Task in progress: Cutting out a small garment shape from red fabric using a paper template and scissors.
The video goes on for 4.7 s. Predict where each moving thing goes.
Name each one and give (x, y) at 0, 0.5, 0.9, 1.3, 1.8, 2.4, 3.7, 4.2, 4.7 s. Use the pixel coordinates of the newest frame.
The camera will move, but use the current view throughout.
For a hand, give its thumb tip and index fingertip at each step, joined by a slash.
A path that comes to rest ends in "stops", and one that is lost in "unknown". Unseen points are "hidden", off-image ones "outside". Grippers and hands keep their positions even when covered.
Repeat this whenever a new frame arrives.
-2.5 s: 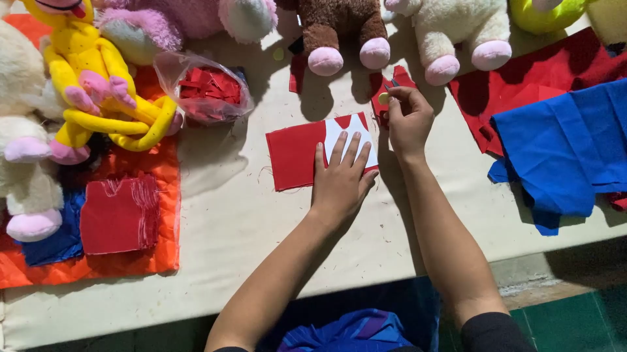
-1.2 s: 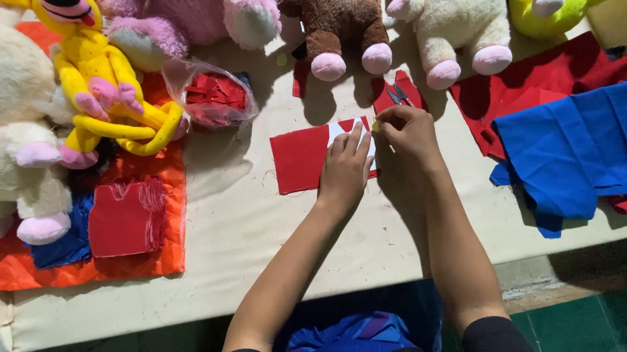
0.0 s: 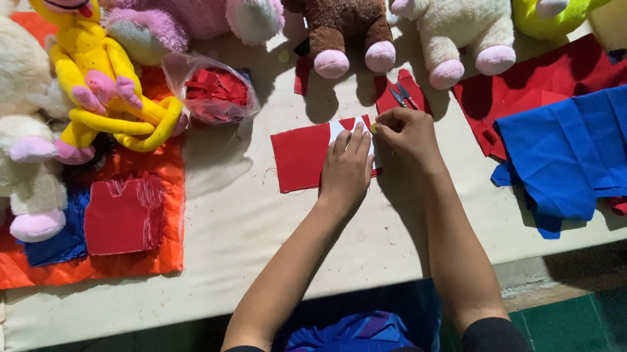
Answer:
yellow tailor's chalk: (373, 128) (369, 123) (366, 117) (364, 113) (366, 103) (371, 102) hidden hidden hidden
left hand: (372, 157)/(369, 136) (369, 156)/(368, 136) (365, 157)/(367, 140) (364, 160)/(366, 144) (369, 156)/(369, 139) (373, 160)/(370, 148) (366, 172)/(364, 171) (366, 170)/(359, 174) (367, 171)/(358, 172)
right hand: (380, 126)/(377, 118) (373, 122)/(370, 115) (370, 117)/(367, 111) (366, 112)/(365, 106) (371, 104)/(371, 98) (377, 101)/(372, 94) (362, 116)/(364, 124) (360, 123)/(360, 128) (358, 126)/(354, 130)

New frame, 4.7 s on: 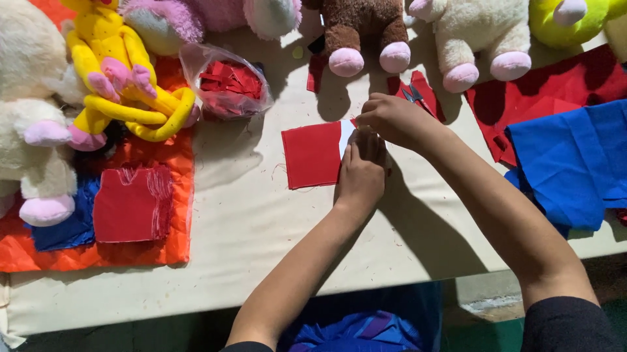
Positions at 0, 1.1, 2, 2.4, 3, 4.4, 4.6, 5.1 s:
yellow tailor's chalk: hidden (361, 125) (382, 99) (395, 158) (411, 131) stops
left hand: (376, 173)/(367, 173) (360, 176)/(357, 144) (372, 161)/(377, 151) (362, 160)/(367, 161) (372, 168)/(371, 153) stops
right hand: (369, 127)/(366, 130) (364, 129)/(362, 126) (385, 101)/(382, 91) (402, 157)/(396, 152) (414, 134)/(415, 124) stops

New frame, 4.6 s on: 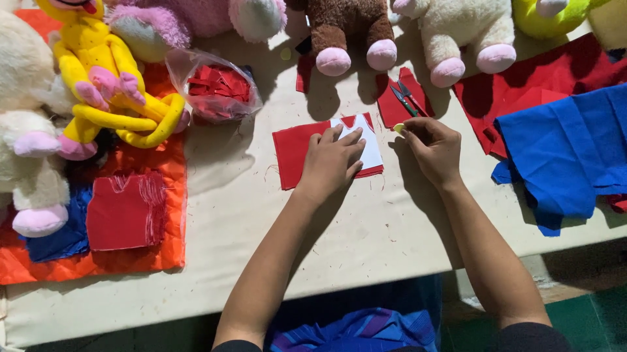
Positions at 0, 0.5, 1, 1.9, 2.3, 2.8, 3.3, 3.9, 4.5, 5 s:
yellow tailor's chalk: (399, 128) (397, 129) (397, 129) (378, 164) (375, 166) (353, 170) (369, 149) (389, 123) (380, 151) (378, 164)
left hand: (361, 162)/(363, 146) (360, 163)/(363, 147) (358, 164)/(363, 146) (352, 165)/(361, 152) (338, 166)/(360, 153) (341, 164)/(361, 149) (354, 161)/(357, 151) (351, 158)/(361, 147) (357, 153)/(359, 146) (354, 154)/(359, 147)
right hand: (402, 130)/(403, 121) (402, 130)/(402, 122) (400, 131)/(400, 122) (385, 163)/(380, 159) (382, 167)/(381, 163) (356, 169)/(355, 168) (337, 173)/(335, 172) (395, 126)/(395, 118) (387, 151)/(380, 144) (386, 168)/(382, 168)

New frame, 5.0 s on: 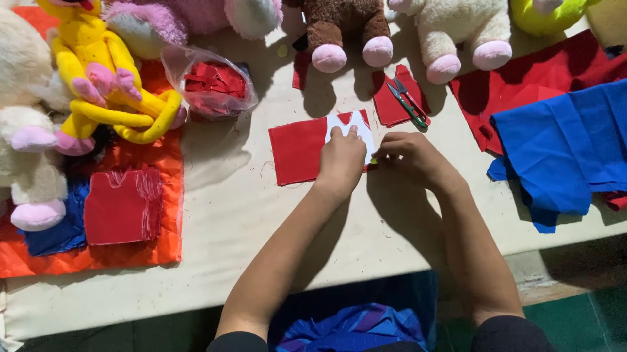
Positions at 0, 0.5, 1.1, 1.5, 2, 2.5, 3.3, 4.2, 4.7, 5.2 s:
yellow tailor's chalk: (374, 160) (388, 127) hidden hidden hidden hidden (351, 94) (283, 116) (249, 159) (244, 162)
white paper garment template: (350, 140) (350, 140) (350, 140) (350, 140) (350, 140) (350, 140) (324, 156) (237, 174) stops
green-handled thread snips: (408, 104) (408, 104) (408, 104) (408, 104) (408, 104) (408, 104) (408, 104) (406, 96) (406, 94) (395, 102)
left hand: (351, 151)/(355, 143) (358, 156)/(360, 144) (360, 186)/(366, 179) (358, 174)/(363, 174) (359, 171)/(362, 174) (358, 168)/(362, 174) (347, 178)/(345, 167) (276, 119)/(283, 111) (239, 155)/(246, 146) (323, 137)/(312, 120)
right hand: (382, 164)/(378, 165) (394, 130)/(384, 123) (324, 160)/(322, 157) (325, 171)/(322, 168) (322, 155)/(323, 152) (322, 136)/(323, 132) (352, 95)/(355, 87) (381, 93)/(383, 92) (401, 103)/(411, 93) (395, 104)/(397, 99)

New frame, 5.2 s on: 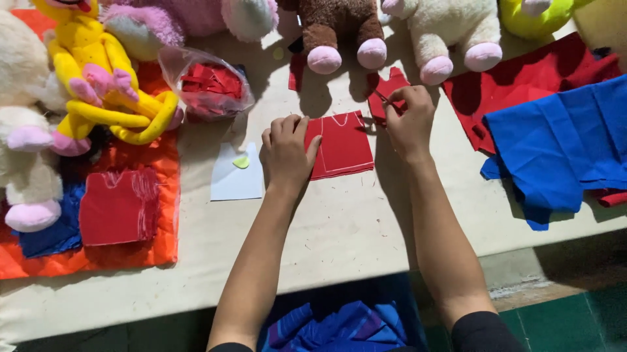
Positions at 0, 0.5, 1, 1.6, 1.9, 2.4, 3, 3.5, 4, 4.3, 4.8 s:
green-handled thread snips: (388, 102) (385, 93) (379, 91) (376, 91) (375, 90) (372, 90) (370, 91) (349, 121) (351, 117) (366, 112) (385, 92)
red fabric rectangle: (321, 148) (321, 148) (321, 148) (321, 148) (321, 148) (321, 148) (320, 149) (322, 148) (322, 147) (319, 150) (330, 132)
left hand: (318, 138)/(307, 121) (315, 137)/(313, 132) (293, 130)/(287, 128) (297, 129)/(294, 128) (294, 123)/(290, 125) (293, 127)/(291, 129) (296, 124)/(291, 129) (313, 133)/(303, 137) (304, 123)/(298, 129) (282, 118)/(276, 131) (312, 132)/(314, 105)
right hand: (389, 104)/(391, 100) (383, 98)/(386, 98) (384, 97)/(386, 96) (380, 98)/(381, 96) (380, 99)/(380, 96) (376, 100)/(376, 95) (371, 99)/(371, 91) (339, 133)/(337, 107) (347, 126)/(347, 112) (346, 121)/(358, 122) (355, 95)/(358, 98)

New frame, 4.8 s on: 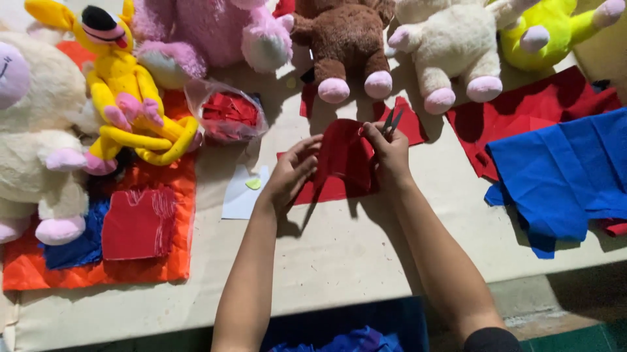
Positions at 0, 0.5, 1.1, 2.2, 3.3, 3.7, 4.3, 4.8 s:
green-handled thread snips: (390, 124) (391, 129) (384, 135) (370, 141) (365, 142) (365, 139) (354, 149) (335, 160)
red fabric rectangle: (338, 156) (337, 154) (332, 135) (323, 145) (342, 190) (326, 183) (317, 188) (313, 187)
left hand: (321, 159)/(323, 133) (270, 143)/(296, 117) (281, 141)/(334, 150) (318, 146)/(306, 125) (322, 166)/(324, 156) (313, 166)/(325, 150) (321, 168)/(324, 150) (321, 167)/(320, 143)
right hand: (362, 124)/(364, 127) (368, 123)/(371, 124) (367, 135)/(369, 130) (342, 147)/(345, 143) (339, 159)/(342, 158) (341, 149)/(343, 143) (336, 161)/(337, 157) (341, 152)/(338, 166)

